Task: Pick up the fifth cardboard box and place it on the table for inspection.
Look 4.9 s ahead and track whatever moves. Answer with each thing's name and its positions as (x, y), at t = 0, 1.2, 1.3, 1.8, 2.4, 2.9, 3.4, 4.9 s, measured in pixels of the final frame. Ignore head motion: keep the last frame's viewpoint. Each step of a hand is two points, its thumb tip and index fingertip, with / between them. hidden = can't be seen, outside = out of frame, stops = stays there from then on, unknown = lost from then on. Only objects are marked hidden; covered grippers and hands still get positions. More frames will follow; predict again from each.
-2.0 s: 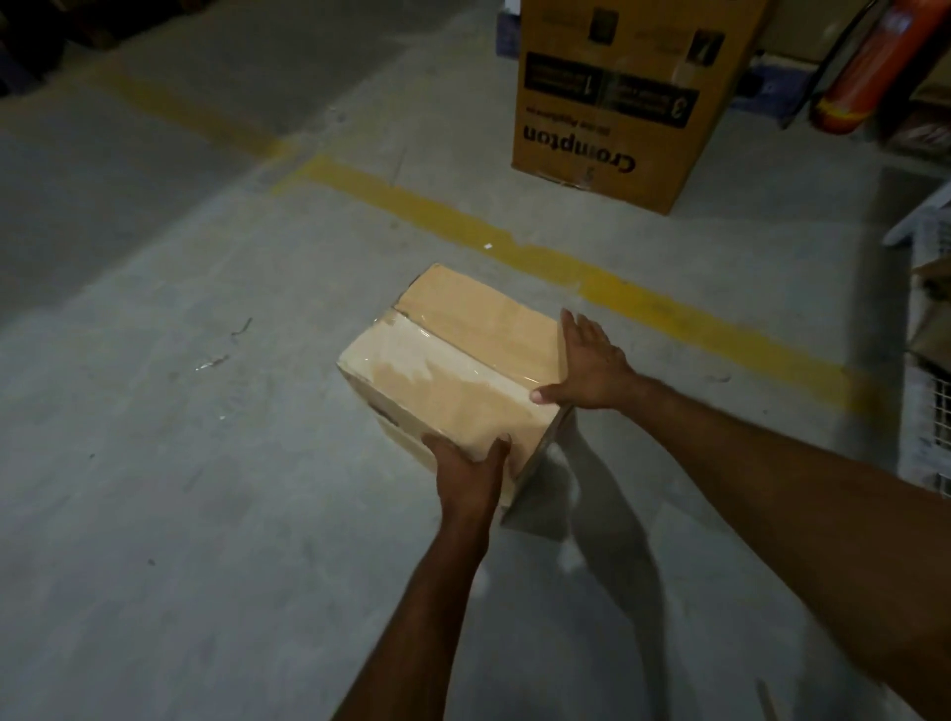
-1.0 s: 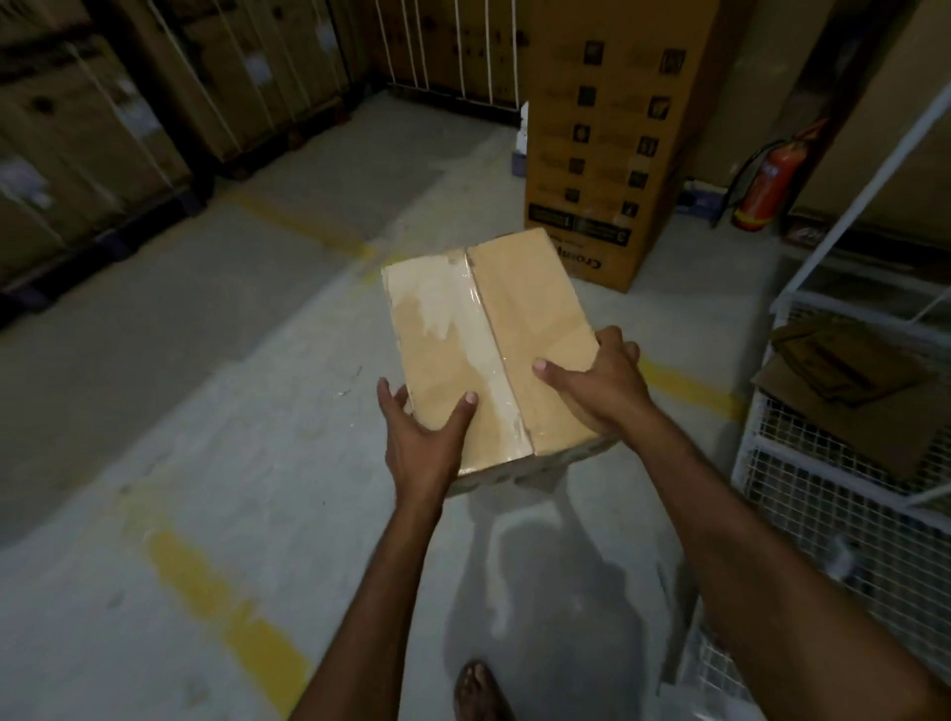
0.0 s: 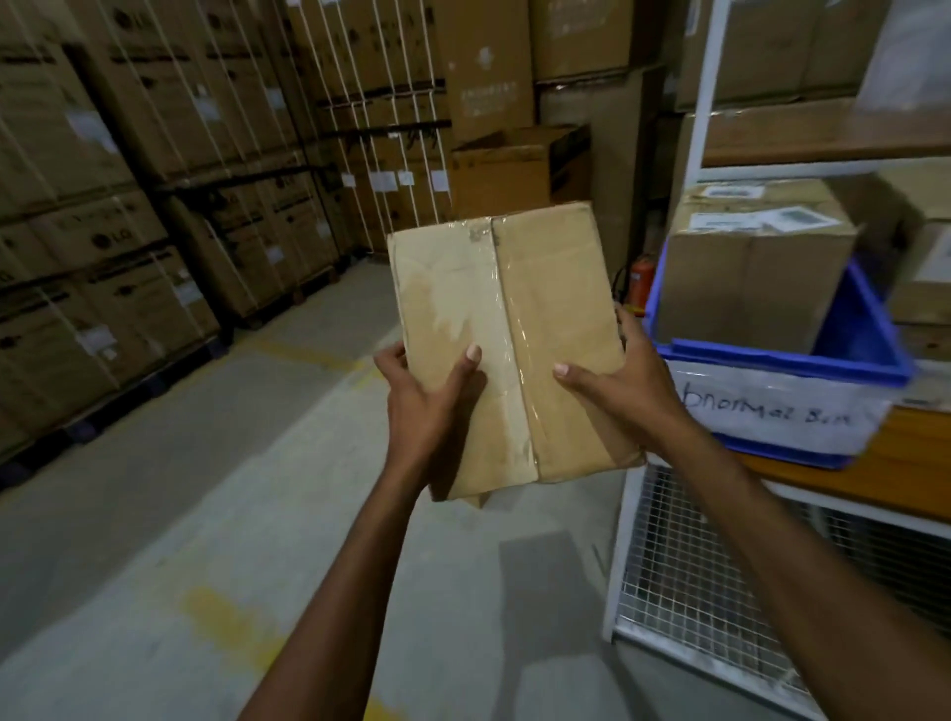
taped cardboard box with pale torn patches: (513, 349) outside outside outside outside outside outside outside
left hand: (479, 349)/(413, 341) outside outside outside outside outside outside outside
right hand: (558, 365)/(605, 309) outside outside outside outside outside outside outside

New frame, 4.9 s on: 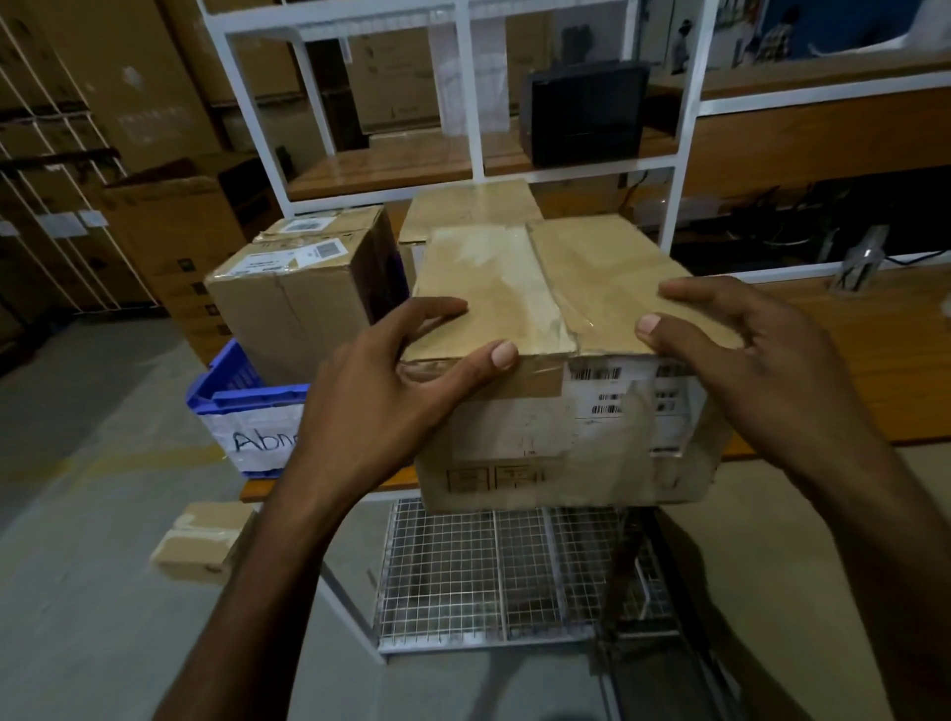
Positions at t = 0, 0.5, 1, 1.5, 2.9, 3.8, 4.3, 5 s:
taped cardboard box with pale torn patches: (562, 361) (548, 418) (536, 390) (537, 375) (537, 391) (529, 366) stops
left hand: (501, 351)/(466, 294) (489, 344)/(432, 340) (502, 368)/(428, 333) (495, 330)/(446, 293) (499, 294)/(452, 276) (494, 285)/(444, 261) (507, 317)/(429, 269) (510, 386)/(434, 344)
right hand: (649, 314)/(660, 275) (580, 335)/(625, 327) (562, 371)/(627, 305) (560, 328)/(606, 287) (565, 288)/(610, 255) (553, 268)/(598, 245) (550, 320)/(609, 282) (553, 376)/(607, 335)

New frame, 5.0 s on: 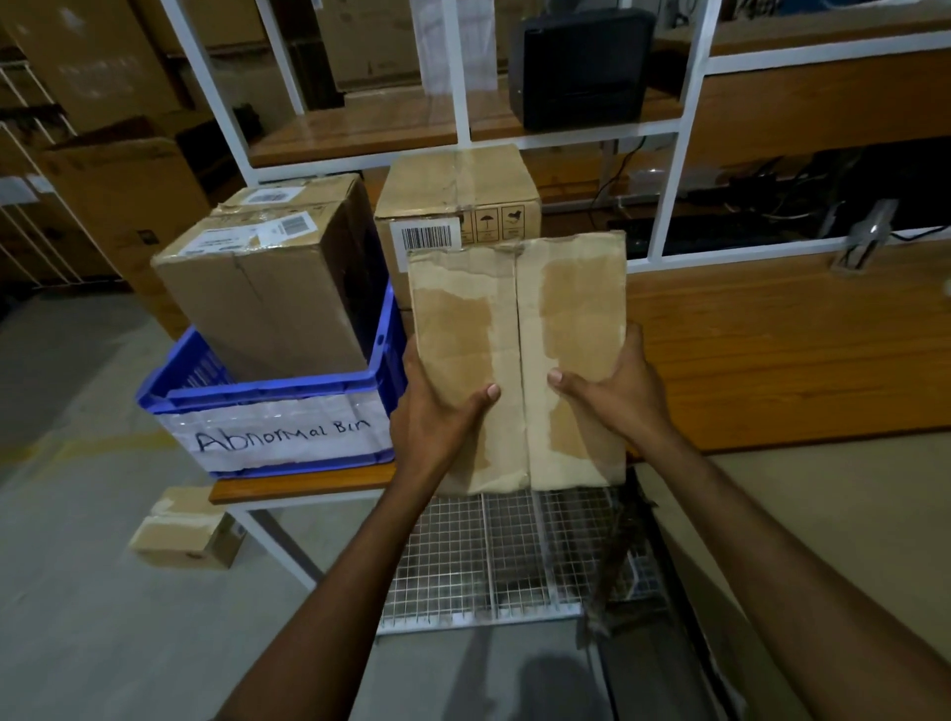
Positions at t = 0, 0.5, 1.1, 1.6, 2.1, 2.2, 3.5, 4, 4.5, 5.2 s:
taped cardboard box with pale torn patches: (522, 364) (524, 354) (535, 360) (547, 412) (555, 463) (551, 458) (519, 355) (515, 352) (522, 376) (522, 383)
left hand: (502, 385)/(417, 337) (499, 411)/(422, 372) (494, 401)/(413, 329) (485, 394)/(464, 335) (499, 395)/(472, 366) (496, 378)/(462, 362) (486, 348)/(411, 267) (486, 385)/(421, 289) (479, 360)/(399, 289) (481, 353)/(418, 330)
right hand: (550, 372)/(609, 326) (561, 403)/(625, 342) (578, 400)/(631, 302) (596, 403)/(599, 341) (606, 400)/(591, 379) (596, 381)/(590, 368) (553, 324)/(621, 265) (553, 365)/(619, 272) (557, 353)/(630, 277) (561, 353)/(610, 305)

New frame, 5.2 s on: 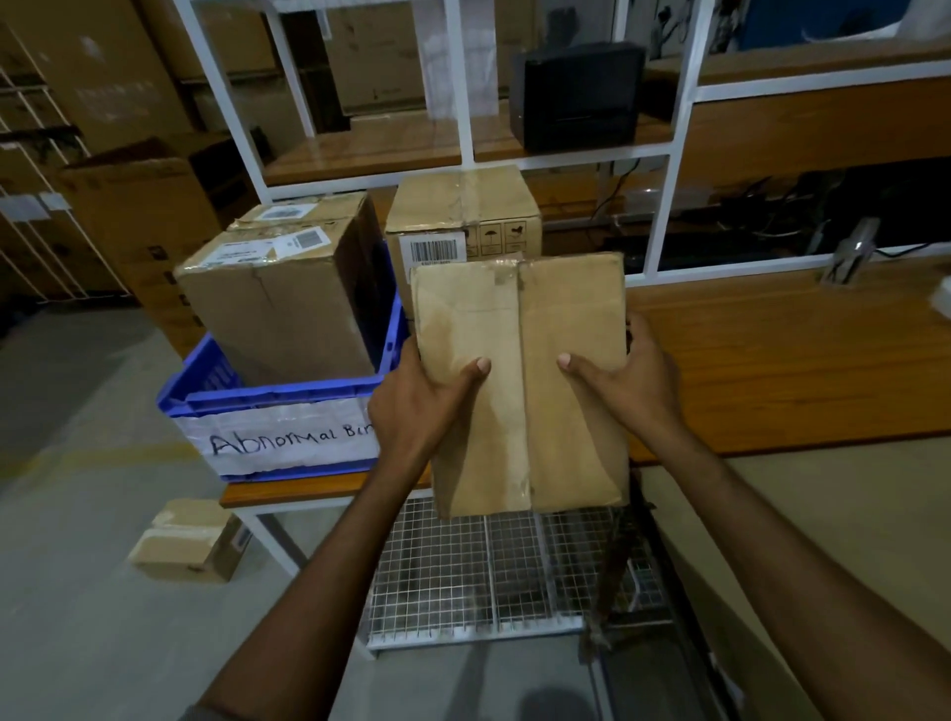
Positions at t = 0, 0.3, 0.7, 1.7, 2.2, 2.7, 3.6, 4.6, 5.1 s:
taped cardboard box with pale torn patches: (525, 384) (522, 403) (518, 340) (525, 372) (525, 392) (524, 339) (545, 381) (531, 395) (531, 392)
left hand: (486, 354)/(426, 334) (484, 390)/(426, 347) (479, 354)/(403, 296) (507, 446)/(424, 355) (502, 515)/(447, 398) (513, 455)/(443, 379) (533, 427)/(473, 332) (497, 316)/(456, 285) (500, 274)/(440, 254)
right hand: (561, 355)/(606, 311) (560, 400)/(594, 340) (567, 346)/(604, 276) (560, 440)/(610, 348) (576, 500)/(610, 381) (567, 457)/(622, 334) (550, 435)/(639, 318) (558, 311)/(594, 261) (552, 266)/(594, 241)

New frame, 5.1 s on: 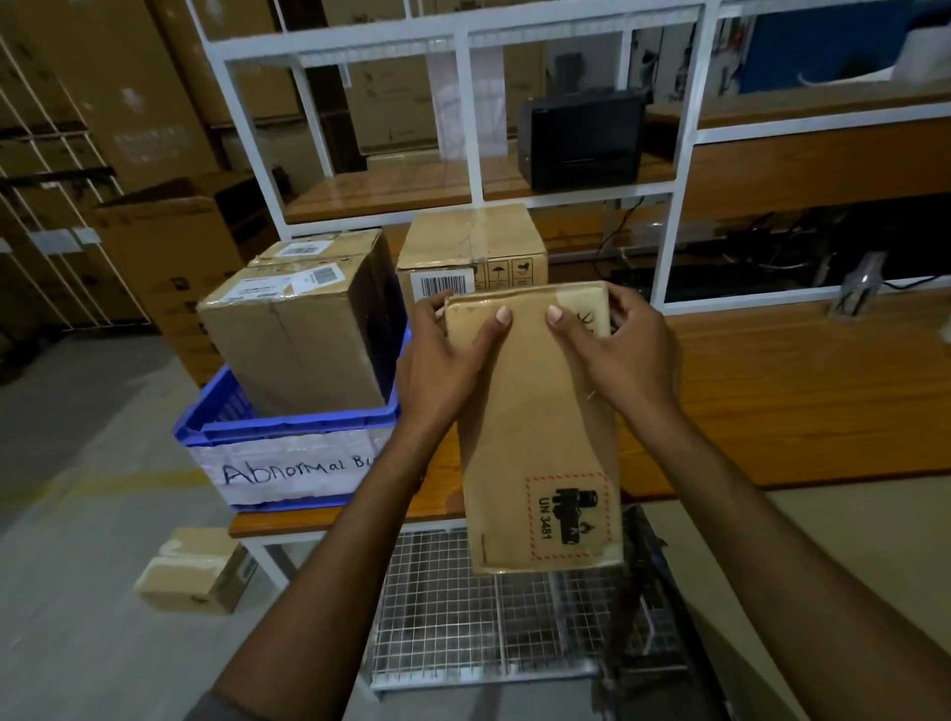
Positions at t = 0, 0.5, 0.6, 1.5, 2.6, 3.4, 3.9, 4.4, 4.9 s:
taped cardboard box with pale torn patches: (536, 427) (533, 407) (532, 420) (539, 440) (532, 436) (539, 420) (537, 397) (538, 406) (532, 407)
left hand: (505, 313)/(449, 292) (519, 390)/(466, 358) (521, 428)/(469, 397) (501, 436)/(476, 394) (512, 481)/(482, 404) (515, 377)/(469, 324) (508, 403)/(481, 347) (504, 387)/(463, 343) (503, 392)/(474, 342)
right hand: (555, 306)/(597, 280) (539, 374)/(577, 343) (540, 407)/(580, 376) (559, 417)/(575, 395) (545, 468)/(589, 386) (551, 365)/(576, 333) (557, 391)/(586, 354) (550, 390)/(584, 343) (547, 394)/(594, 336)

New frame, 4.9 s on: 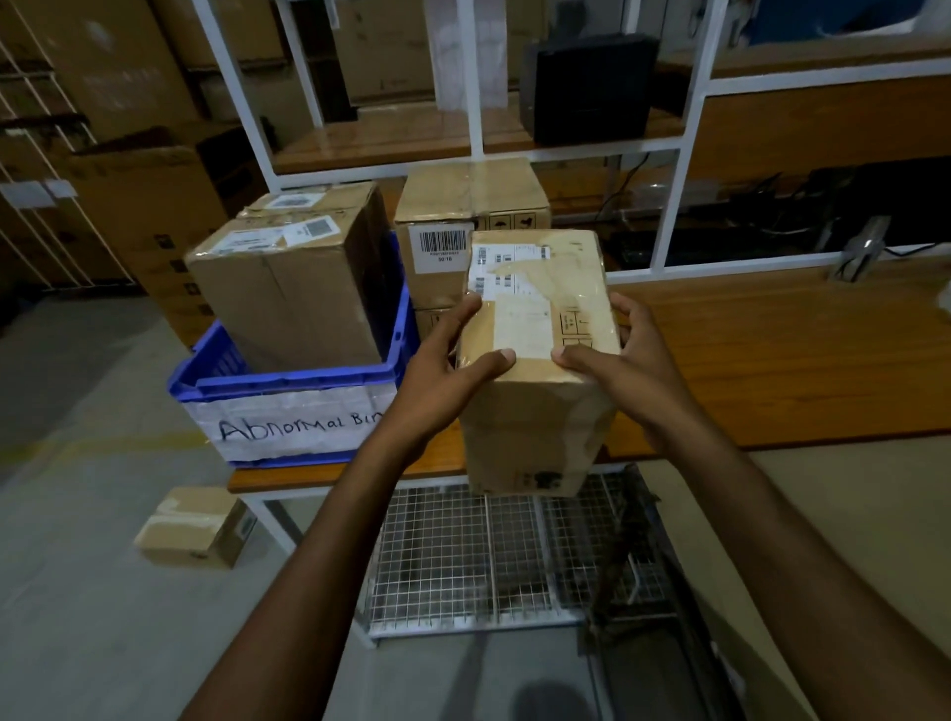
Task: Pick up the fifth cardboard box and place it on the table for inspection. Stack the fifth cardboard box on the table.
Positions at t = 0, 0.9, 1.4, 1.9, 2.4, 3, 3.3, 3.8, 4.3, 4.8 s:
taped cardboard box with pale torn patches: (538, 361) (534, 378) (540, 366) (550, 363) (564, 380) (597, 376) (613, 372) (651, 364) (675, 352) (651, 321)
left hand: (509, 345)/(479, 295) (495, 295)/(467, 259) (514, 350)/(476, 318) (527, 389)/(497, 313) (525, 368)/(513, 326) (528, 388)/(507, 405) (525, 340)/(499, 342) (625, 386)/(568, 354) (656, 368)/(600, 331) (638, 377)/(633, 322)
right hand: (553, 348)/(602, 290) (556, 314)/(594, 258) (556, 354)/(592, 310) (564, 362)/(604, 322) (546, 354)/(614, 327) (636, 307)/(647, 325) (685, 287)/(659, 318) (741, 333)/(722, 338) (747, 331)/(731, 333) (673, 340)/(684, 317)

